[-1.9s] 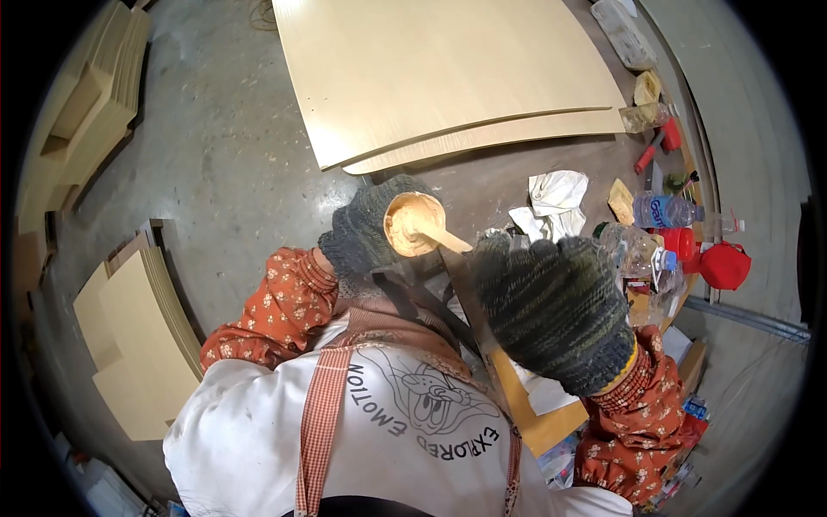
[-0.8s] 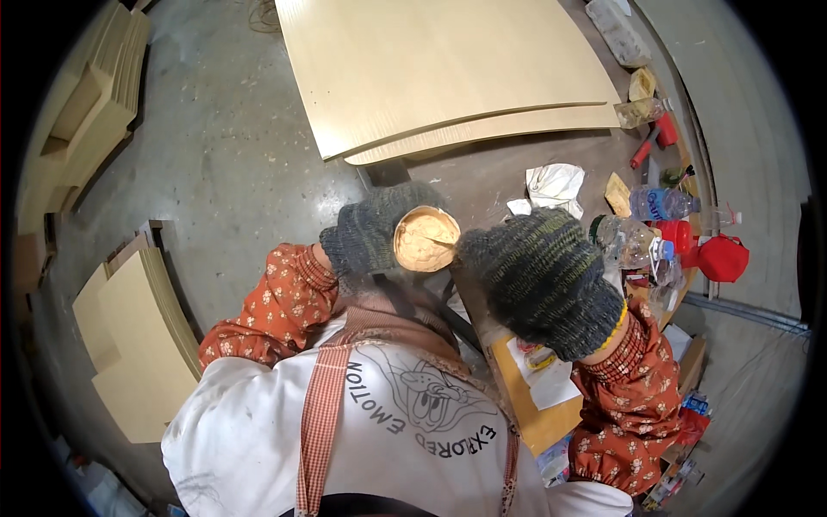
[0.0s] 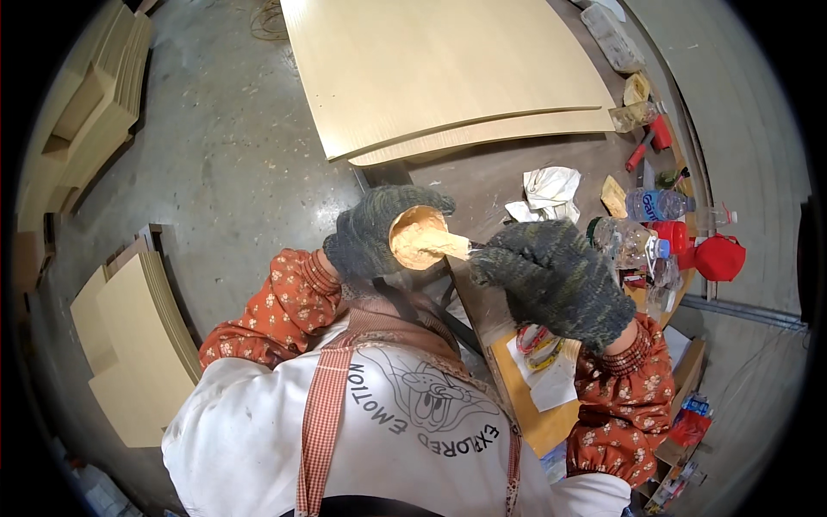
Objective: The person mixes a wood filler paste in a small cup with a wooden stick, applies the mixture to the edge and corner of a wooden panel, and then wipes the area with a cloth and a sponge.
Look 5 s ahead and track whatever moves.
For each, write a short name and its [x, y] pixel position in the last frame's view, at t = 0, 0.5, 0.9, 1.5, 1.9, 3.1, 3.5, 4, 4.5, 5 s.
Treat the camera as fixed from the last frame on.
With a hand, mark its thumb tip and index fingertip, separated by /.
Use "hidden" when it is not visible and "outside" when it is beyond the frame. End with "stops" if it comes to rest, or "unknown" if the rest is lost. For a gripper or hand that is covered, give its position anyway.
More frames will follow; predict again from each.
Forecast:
small paper cup of wood filler: [419, 237] [395, 233] [408, 218] [411, 236] [420, 269] [406, 226] [404, 220] [409, 233] [407, 249] [394, 246]
paste-coated mixing stick: [448, 244] [447, 244] [431, 231] [468, 243] [443, 251] [441, 237] [422, 233] [434, 238] [424, 239] [414, 224]
left hand: [419, 252]/[437, 216] [402, 265]/[419, 216] [405, 237]/[422, 212] [394, 254]/[430, 230] [397, 257]/[425, 261] [415, 245]/[415, 204] [421, 246]/[413, 202] [420, 259]/[418, 209] [398, 261]/[419, 224] [393, 252]/[404, 206]
right hand: [509, 280]/[473, 256] [512, 268]/[478, 259] [483, 297]/[465, 261] [549, 281]/[524, 247] [516, 256]/[499, 235] [477, 284]/[458, 261] [461, 284]/[448, 252] [477, 284]/[458, 250] [454, 262]/[441, 240] [452, 258]/[448, 248]

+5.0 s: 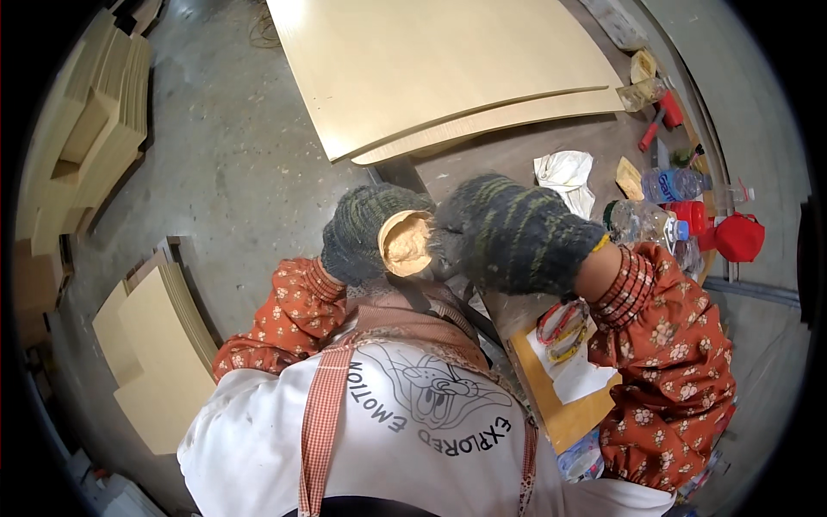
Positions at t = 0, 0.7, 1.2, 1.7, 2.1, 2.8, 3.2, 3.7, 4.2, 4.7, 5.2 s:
small paper cup of wood filler: [406, 243] [398, 221] [405, 220] [401, 215] [401, 224] [398, 217] [400, 216] [403, 222] [410, 230] [425, 227] [424, 224]
paste-coated mixing stick: [421, 221] [426, 221] [414, 241] [434, 246] [431, 241] [435, 220] [428, 225] [429, 232] [419, 237] stops
left hand: [405, 250]/[414, 202] [411, 235]/[402, 191] [422, 252]/[411, 195] [414, 239]/[414, 203] [416, 248]/[417, 209] [415, 239]/[414, 199] [408, 231]/[401, 193] [414, 246]/[405, 199] [418, 248]/[414, 206] [438, 253]/[434, 206] [437, 244]/[430, 201]
right hand: [462, 254]/[458, 244] [469, 266]/[451, 243] [446, 298]/[435, 266] [501, 290]/[488, 262] [479, 279]/[459, 256] [498, 271]/[470, 238] [470, 272]/[447, 244] [473, 277]/[467, 260] [469, 283]/[446, 245] [464, 276]/[437, 246] [464, 270]/[443, 241]

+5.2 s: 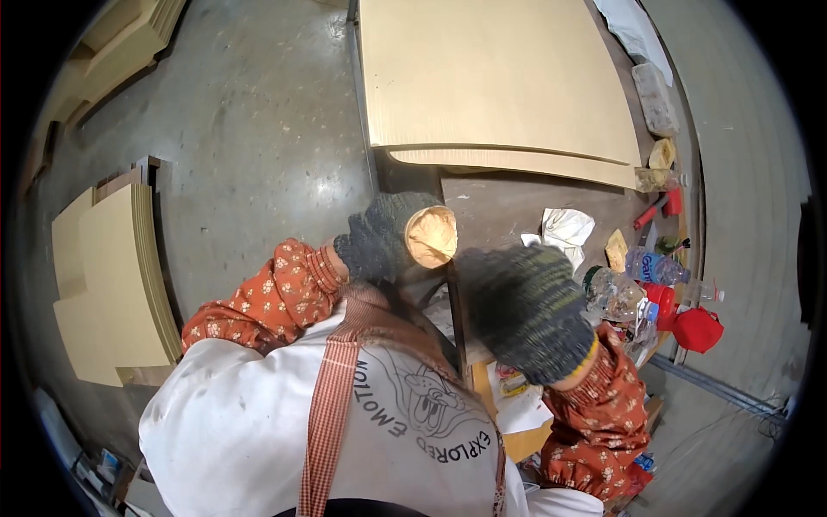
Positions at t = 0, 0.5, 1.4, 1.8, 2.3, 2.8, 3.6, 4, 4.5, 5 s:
small paper cup of wood filler: [430, 237] [427, 228] [419, 229] [411, 237] [407, 223] [410, 213] [417, 222] [407, 228] [411, 230] [409, 224]
paste-coated mixing stick: [439, 251] [441, 240] [435, 254] [443, 267] [437, 237] [475, 218] [468, 224] [452, 250] [449, 248] [430, 247]
left hand: [437, 260]/[443, 216] [435, 251]/[442, 216] [405, 227]/[433, 217] [422, 257]/[435, 230] [420, 251]/[432, 216] [421, 235]/[428, 206] [427, 244]/[427, 202] [416, 244]/[420, 207] [420, 253]/[422, 205] [418, 245]/[416, 196]
right hand: [476, 299]/[463, 266] [464, 297]/[458, 271] [464, 287]/[453, 280] [478, 311]/[467, 302] [479, 291]/[461, 282] [503, 282]/[497, 263] [521, 284]/[507, 257] [498, 295]/[475, 277] [485, 300]/[471, 278] [458, 296]/[449, 271]

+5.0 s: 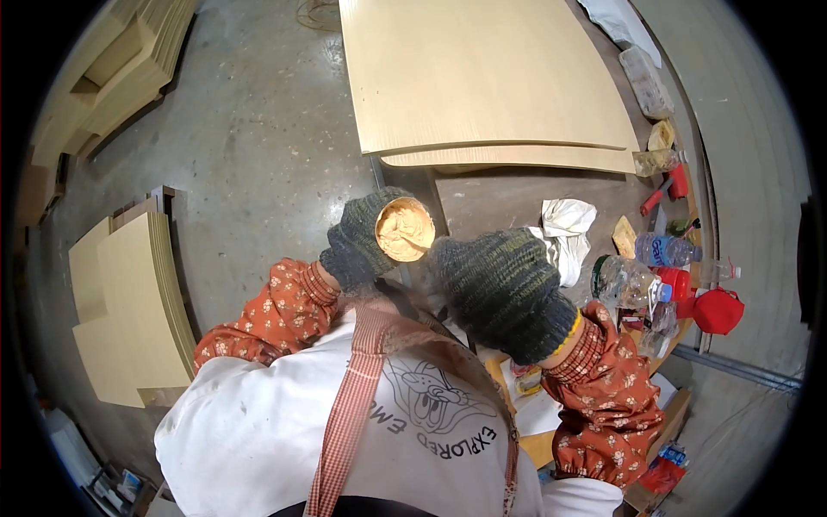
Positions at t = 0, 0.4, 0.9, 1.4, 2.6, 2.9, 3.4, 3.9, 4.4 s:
small paper cup of wood filler: [404, 229] [401, 237] [391, 256] [372, 228] [379, 247] [376, 251] [377, 248] [364, 228] [374, 242]
paste-coated mixing stick: [416, 244] [424, 249] [410, 246] [385, 250] [389, 244] [387, 239] [389, 251] [395, 242] [381, 249]
left hand: [415, 249]/[408, 202] [399, 253]/[411, 226] [389, 270]/[403, 231] [382, 235]/[371, 204] [379, 257]/[383, 224] [381, 260]/[381, 223] [380, 258]/[374, 219] [376, 243]/[366, 207] [386, 259]/[379, 221]
right hand: [447, 289]/[437, 266] [477, 290]/[468, 265] [455, 266]/[460, 257] [423, 283]/[403, 270] [445, 303]/[430, 264] [415, 270]/[419, 252] [423, 272]/[412, 266] [438, 280]/[414, 264] [420, 292]/[413, 280]

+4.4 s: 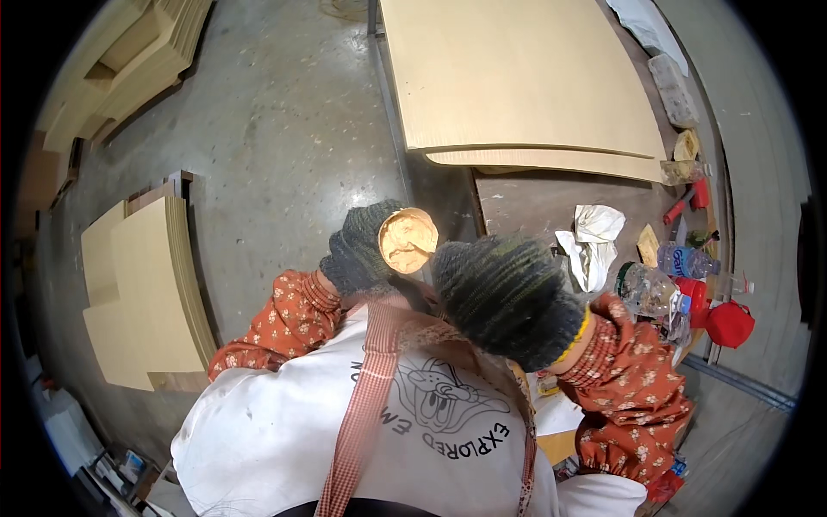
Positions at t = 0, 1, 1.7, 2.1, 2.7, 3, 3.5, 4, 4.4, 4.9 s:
small paper cup of wood filler: [407, 239] [368, 209] [386, 212] [405, 223] [401, 222] [407, 247] [409, 226] [412, 239] [399, 252] [392, 250]
paste-coated mixing stick: [420, 249] [394, 228] [418, 215] [425, 221] [428, 240] [416, 243] [425, 256] [448, 272] [464, 281] [448, 290]
left hand: [419, 257]/[413, 218] [374, 217]/[362, 186] [398, 221]/[390, 194] [416, 248]/[417, 208] [393, 239]/[409, 217] [395, 268]/[415, 229] [419, 270]/[428, 223] [421, 273]/[429, 236] [416, 287]/[417, 250] [414, 290]/[409, 257]
right hand: [458, 295]/[451, 282] [427, 270]/[419, 258] [462, 270]/[443, 239] [466, 269]/[460, 253] [480, 282]/[472, 255] [472, 279]/[456, 254] [464, 306]/[453, 289] [497, 314]/[490, 297] [516, 319]/[497, 304] [509, 327]/[499, 311]

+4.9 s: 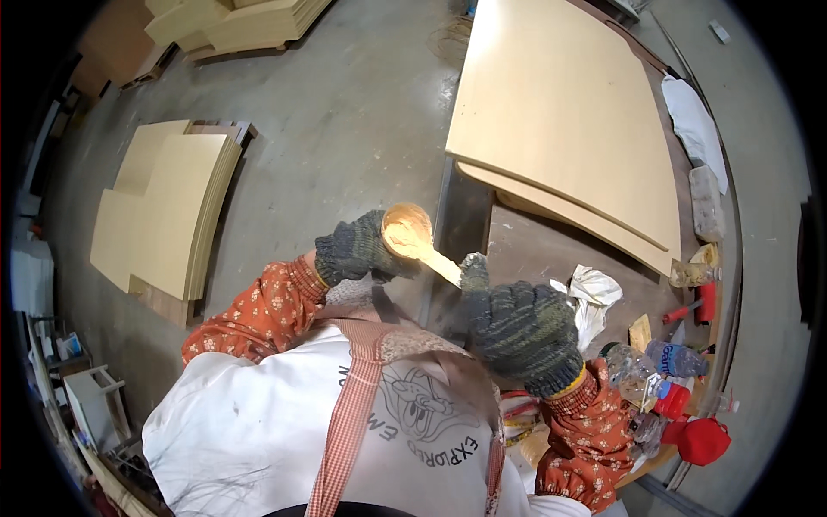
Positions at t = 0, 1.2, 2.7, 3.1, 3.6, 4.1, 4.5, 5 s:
small paper cup of wood filler: [407, 231] [389, 66] [386, 118] [400, 142] [395, 108] stops
paste-coated mixing stick: [441, 265] [441, 198] [429, 183] [396, 172] [439, 210] [414, 183] [426, 190] [446, 191]
left hand: [411, 273]/[417, 246] [376, 97]/[393, 92] [375, 142]/[391, 131] [380, 163]/[412, 154] [379, 134]/[392, 132] stops
right hand: [484, 324]/[480, 302] [414, 231]/[426, 217] [409, 220]/[430, 207] [387, 207]/[408, 202] [408, 227]/[420, 219] [400, 206]/[411, 203] [403, 212]/[423, 207] [429, 229]/[443, 210]

